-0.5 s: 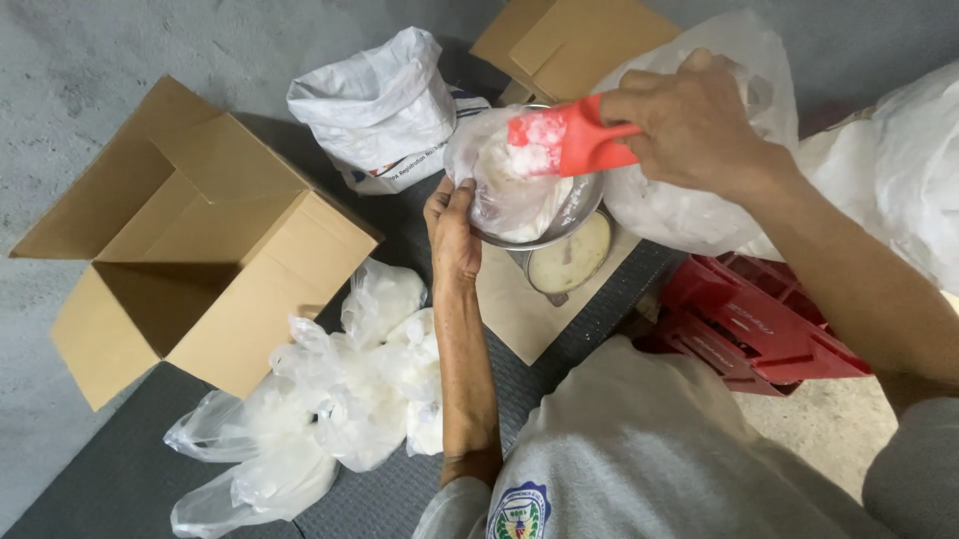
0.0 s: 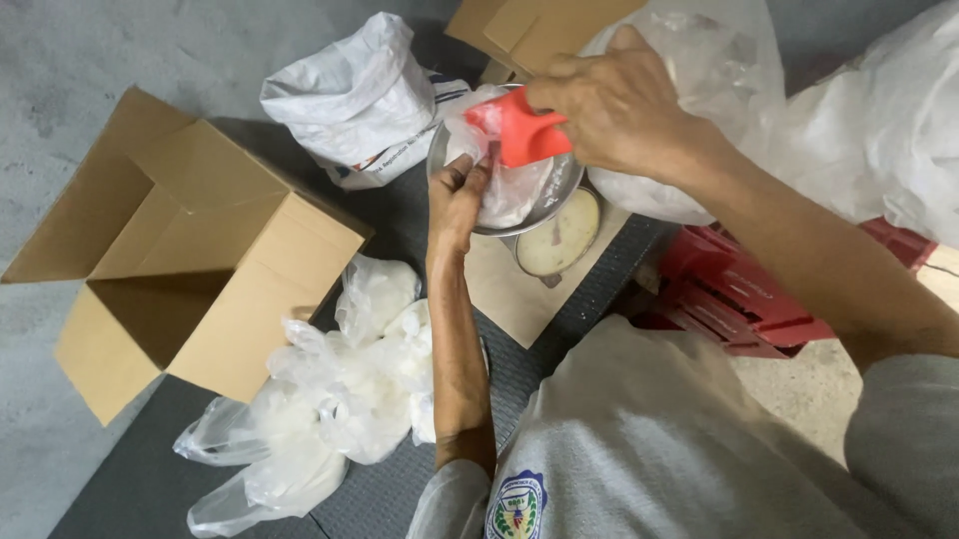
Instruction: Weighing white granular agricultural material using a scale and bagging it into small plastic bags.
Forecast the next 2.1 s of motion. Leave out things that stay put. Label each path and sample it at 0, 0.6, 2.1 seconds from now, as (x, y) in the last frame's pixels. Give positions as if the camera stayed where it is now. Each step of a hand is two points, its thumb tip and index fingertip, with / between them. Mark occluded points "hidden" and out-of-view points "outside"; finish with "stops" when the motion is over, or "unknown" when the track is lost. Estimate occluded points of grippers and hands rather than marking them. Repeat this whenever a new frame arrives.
red plastic scoop: (521, 127) (559, 118) outside
small clear plastic bag of white granules: (498, 165) (493, 169) (607, 167)
left hand: (482, 166)/(484, 158) (444, 170)/(448, 148) outside
right hand: (580, 115)/(542, 105) (614, 132)/(618, 108) outside

